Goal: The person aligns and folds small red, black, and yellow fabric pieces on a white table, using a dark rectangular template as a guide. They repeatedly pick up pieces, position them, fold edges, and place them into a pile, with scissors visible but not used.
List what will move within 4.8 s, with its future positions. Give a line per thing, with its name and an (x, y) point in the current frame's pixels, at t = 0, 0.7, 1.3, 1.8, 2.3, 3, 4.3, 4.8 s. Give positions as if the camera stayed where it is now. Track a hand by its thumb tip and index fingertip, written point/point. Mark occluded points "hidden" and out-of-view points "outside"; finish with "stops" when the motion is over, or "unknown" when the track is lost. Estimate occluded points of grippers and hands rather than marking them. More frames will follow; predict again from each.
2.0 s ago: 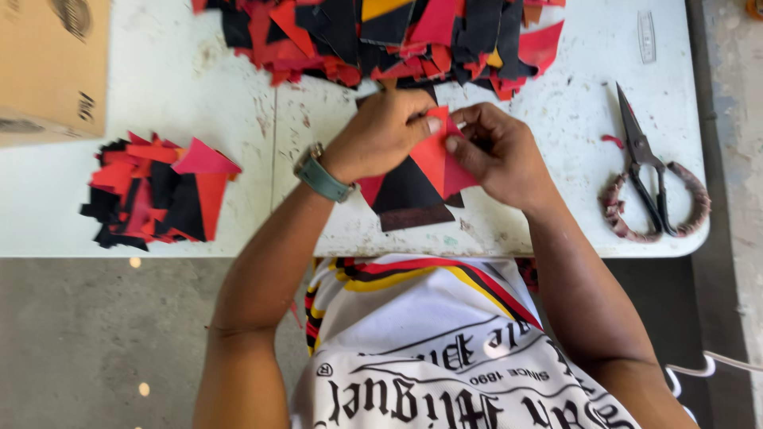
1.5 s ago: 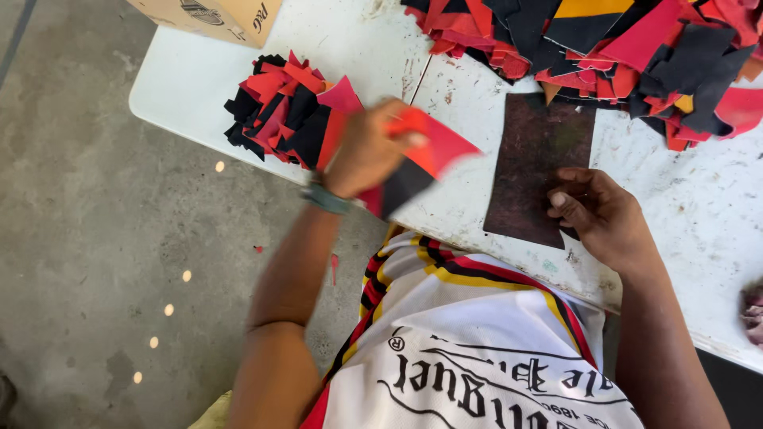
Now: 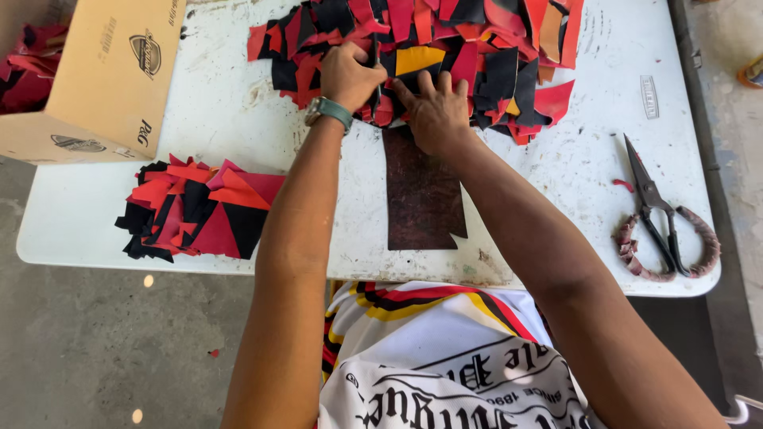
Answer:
black fabric piece with red stripe: hidden (324, 72) (435, 167) (440, 198) (436, 221) (430, 196) (425, 202) (420, 211)
pointed black fabric piece: hidden hidden (407, 134) (452, 152) (443, 177) (471, 184) (467, 175) (466, 185)
left hand: (388, 60)/(369, 58) (296, 84)/(305, 72) (445, 170)/(438, 149) (435, 198)/(431, 191) (429, 215)/(426, 209) (427, 184)/(419, 174) (428, 182)/(430, 158) (437, 199)/(452, 190)
right hand: (415, 114)/(394, 79) (422, 116)/(420, 52) (446, 151)/(424, 144) (472, 157)/(470, 128) (477, 163)/(461, 142) (498, 191)/(504, 179) (491, 226)/(455, 201) (535, 191)/(531, 159)

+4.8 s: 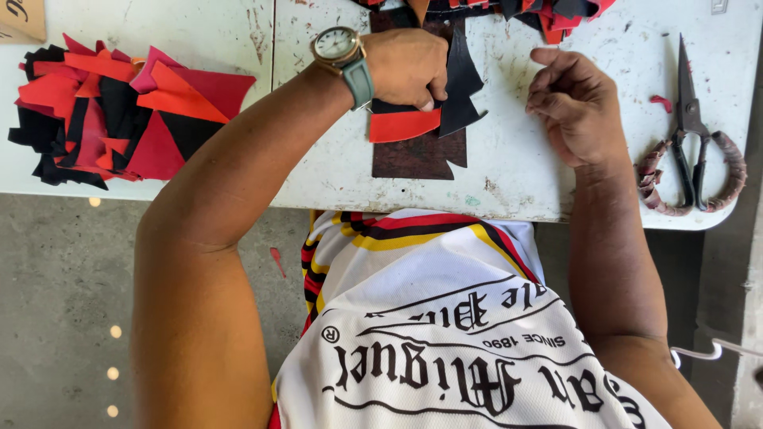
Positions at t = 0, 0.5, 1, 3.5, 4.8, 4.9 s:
black fabric piece with red stripe: (403, 119) (419, 85) (418, 88) (419, 138) stops
pointed black fabric piece: (460, 86) (460, 86) (459, 95) hidden (412, 66) (413, 65)
left hand: (424, 104)/(441, 94) (417, 125)/(435, 103) (414, 123)/(436, 103) (428, 130)/(426, 107) (417, 125)/(426, 104) (417, 124)/(426, 105)
right hand: (538, 100)/(541, 57) (522, 105)/(525, 67) (494, 104)/(464, 69) outside (452, 85)/(451, 69) (453, 86)/(450, 68)

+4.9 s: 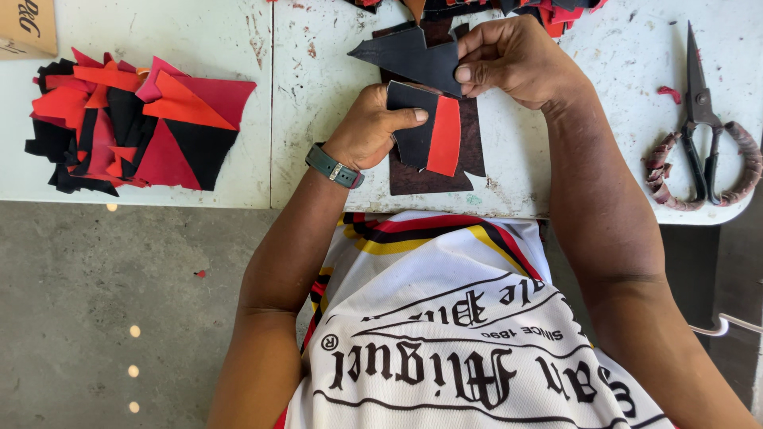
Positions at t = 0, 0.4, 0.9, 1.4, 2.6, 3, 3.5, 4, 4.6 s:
black fabric piece with red stripe: (426, 130) (427, 129) (427, 129) (426, 129) (409, 23) outside outside (400, 6) (398, 18)
pointed black fabric piece: (415, 57) (412, 59) (412, 59) (414, 58) outside outside outside outside outside
left hand: (422, 117)/(430, 97) (424, 118)/(431, 98) (423, 117)/(430, 97) (422, 117)/(430, 98) (437, 68)/(437, 48) (428, 46)/(424, 24) (416, 51)/(412, 24) (424, 48)/(423, 24) (436, 49)/(419, 34)
right hand: (457, 76)/(454, 58) (456, 77)/(451, 60) (456, 78)/(452, 59) (459, 76)/(455, 59) (470, 53)/(474, 30) (475, 42)/(475, 24) (470, 45)/(467, 13) (467, 44)/(465, 16) (456, 48)/(464, 40)

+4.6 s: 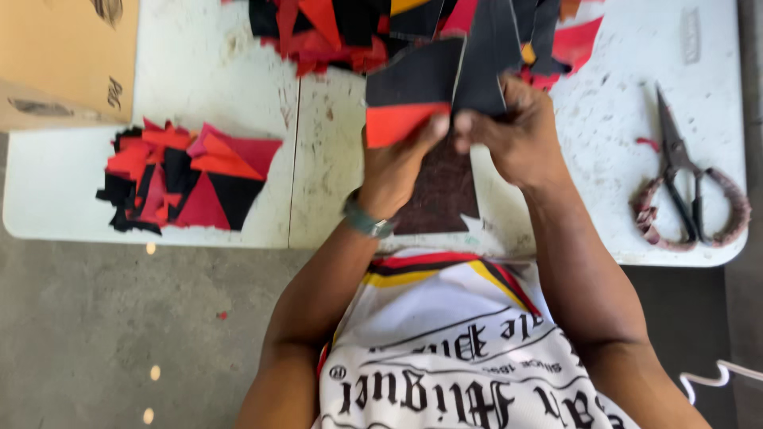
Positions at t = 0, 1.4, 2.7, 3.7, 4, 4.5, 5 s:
black fabric piece with red stripe: (409, 93) (432, 151) (416, 159) (430, 151) (432, 152) (425, 157) (427, 148)
pointed black fabric piece: (486, 60) (500, 100) (477, 117) (484, 98) (489, 101) (466, 109) (475, 85)
left hand: (442, 116)/(428, 104) (451, 134)/(453, 102) (447, 129)/(451, 125) (456, 121)/(456, 113) (456, 134)/(460, 89) (446, 122)/(444, 81) (452, 124)/(452, 108)
right hand: (458, 116)/(465, 109) (475, 147)/(475, 125) (462, 141)/(465, 119) (478, 116)/(475, 111) (481, 124)/(480, 115) (463, 122)/(475, 119) (468, 122)/(481, 117)

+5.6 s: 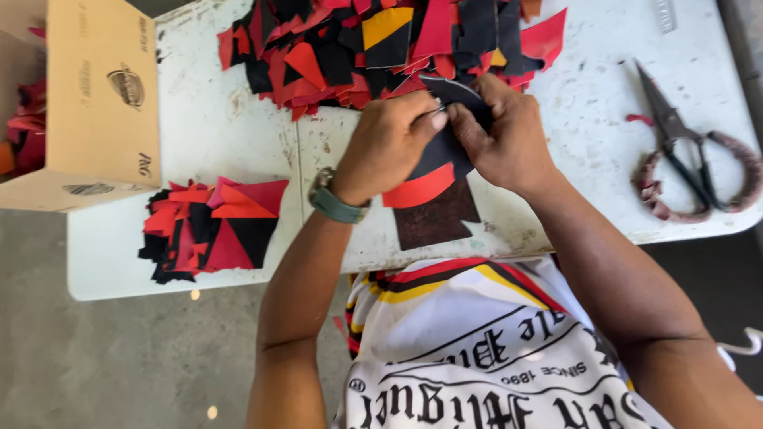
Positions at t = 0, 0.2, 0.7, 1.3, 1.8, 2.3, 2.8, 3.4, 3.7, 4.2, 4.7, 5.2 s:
black fabric piece with red stripe: (427, 167) (410, 142) (429, 95) (420, 97) (434, 127) (429, 180) stops
pointed black fabric piece: (463, 110) (473, 77) (490, 70) (470, 67) (483, 83) (442, 138) (443, 132) (446, 135) (445, 134) (447, 132) (449, 141) (450, 150)
left hand: (446, 117)/(434, 117) (406, 112)/(420, 73) (441, 107)/(429, 91) (434, 117)/(422, 93) (442, 139)/(419, 98) (434, 181)/(427, 156) (439, 179)/(431, 154) (441, 178)/(433, 153) (437, 179)/(430, 158) (436, 178)/(431, 153) (435, 180)/(429, 157) (437, 185)/(421, 154)
right hand: (455, 112)/(464, 114) (468, 108)/(472, 99) (465, 111)/(461, 98) (460, 128)/(464, 117) (480, 151)/(470, 138) (449, 151)/(447, 150) (453, 146)/(451, 148) (461, 166)/(462, 165) (438, 174)/(436, 141) (440, 184)/(446, 150) (446, 205)/(452, 161) (465, 251)/(468, 234)

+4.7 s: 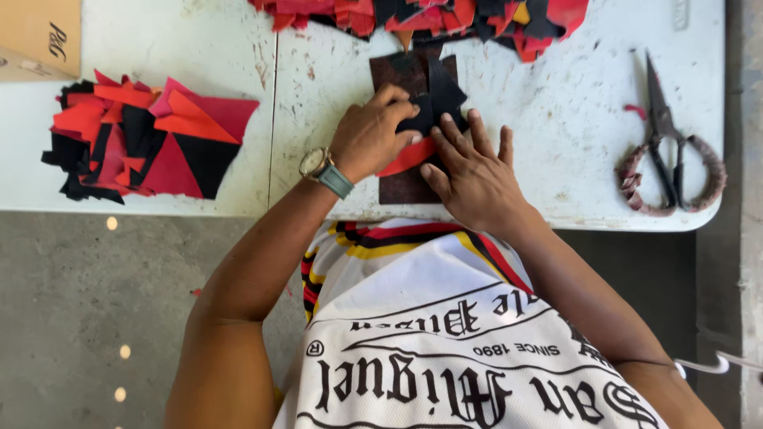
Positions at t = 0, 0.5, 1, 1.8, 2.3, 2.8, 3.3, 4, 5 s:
black fabric piece with red stripe: (414, 133) (411, 138) (417, 167) (427, 160) (413, 129) (404, 132) (409, 132) (429, 124) (218, 153)
pointed black fabric piece: (445, 95) (443, 105) (452, 118) (472, 105) (464, 109) (450, 107) (454, 105) (459, 104) (221, 97)
left hand: (416, 138)/(414, 111) (417, 143)/(407, 106) (408, 134)/(396, 104) (447, 140)/(428, 131) (421, 113)/(427, 94) (408, 106)/(410, 89) (359, 146)/(351, 130) (431, 131)/(416, 101) (333, 36)/(320, 27)
right hand: (424, 165)/(437, 121) (435, 215)/(440, 199) (449, 153)/(471, 83) (461, 134)/(472, 129) (461, 203)/(480, 150) (462, 192)/(476, 159) (470, 190)/(481, 137) (465, 199)/(462, 165) (480, 111)/(480, 98)

